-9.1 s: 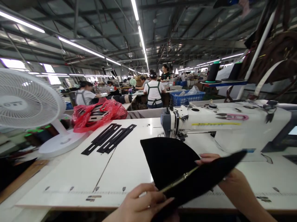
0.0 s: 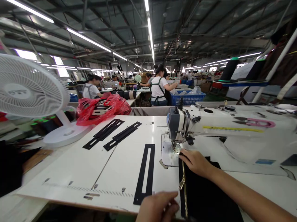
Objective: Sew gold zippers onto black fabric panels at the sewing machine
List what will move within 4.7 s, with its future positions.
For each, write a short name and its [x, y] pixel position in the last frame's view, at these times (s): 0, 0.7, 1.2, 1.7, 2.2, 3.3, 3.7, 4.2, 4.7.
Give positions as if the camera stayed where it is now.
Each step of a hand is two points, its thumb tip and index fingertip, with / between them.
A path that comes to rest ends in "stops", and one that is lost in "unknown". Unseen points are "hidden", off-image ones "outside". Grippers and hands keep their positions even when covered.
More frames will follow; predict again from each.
black fabric panel with gold zipper: [207, 192] [207, 186] [206, 185] [206, 184] [204, 181] [201, 179] [201, 180] [203, 181] [200, 174]
black slotted zipper facing strip: [145, 173] [145, 173] [145, 173] [145, 173] [151, 180] [177, 181] [176, 177] [177, 178] [179, 177]
left hand: [181, 207]/[181, 187] [190, 210]/[185, 159] [189, 209]/[183, 157] [175, 211]/[181, 201] [140, 195]/[150, 182] [175, 170]/[178, 166] [173, 169]/[177, 164] [175, 170]/[178, 166] [176, 170]/[179, 164]
right hand: [181, 155]/[178, 157] [214, 161]/[216, 162] [185, 176]/[180, 160] [187, 175]/[182, 160] [188, 170]/[182, 159] [185, 175]/[176, 159] [181, 177]/[175, 160] [184, 176]/[176, 161] [187, 177]/[178, 160]

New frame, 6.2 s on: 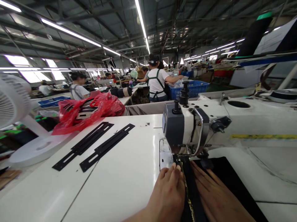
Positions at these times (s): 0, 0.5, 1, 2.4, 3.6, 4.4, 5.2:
black fabric panel with gold zipper: [219, 188] [221, 193] [219, 194] [217, 173] [217, 178] [220, 176] [213, 161]
black slotted zipper facing strip: [190, 194] [189, 196] [190, 197] [187, 175] [189, 178] [187, 171] [184, 161]
left hand: [184, 182]/[186, 173] [182, 179]/[184, 173] [180, 176]/[186, 173] [178, 175]/[184, 170] [179, 179]/[183, 175] [182, 188]/[185, 186] [179, 170]/[180, 170]
right hand: [200, 193]/[183, 169] [200, 191]/[183, 169] [196, 183]/[182, 166] [195, 177]/[182, 162] [191, 159]/[191, 167] [205, 198]/[186, 182] [197, 171]/[182, 165]

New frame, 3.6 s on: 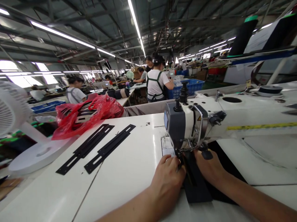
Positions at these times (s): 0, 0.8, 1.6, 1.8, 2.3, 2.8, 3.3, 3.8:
black fabric panel with gold zipper: [217, 170] [219, 167] [212, 154] [211, 151] [209, 150] stops
black slotted zipper facing strip: [191, 171] [189, 165] [186, 156] [185, 155] stops
left hand: [182, 173]/[186, 169] [186, 180]/[189, 179] [182, 165]/[183, 164] [181, 162]/[183, 162] [178, 162]/[181, 162] stops
right hand: [192, 154]/[192, 162] [207, 188]/[189, 175] [199, 165]/[184, 160] [196, 160]/[184, 158] [196, 159]/[184, 157] [195, 158]/[189, 161] [195, 156]/[189, 158] [195, 155]/[189, 158]

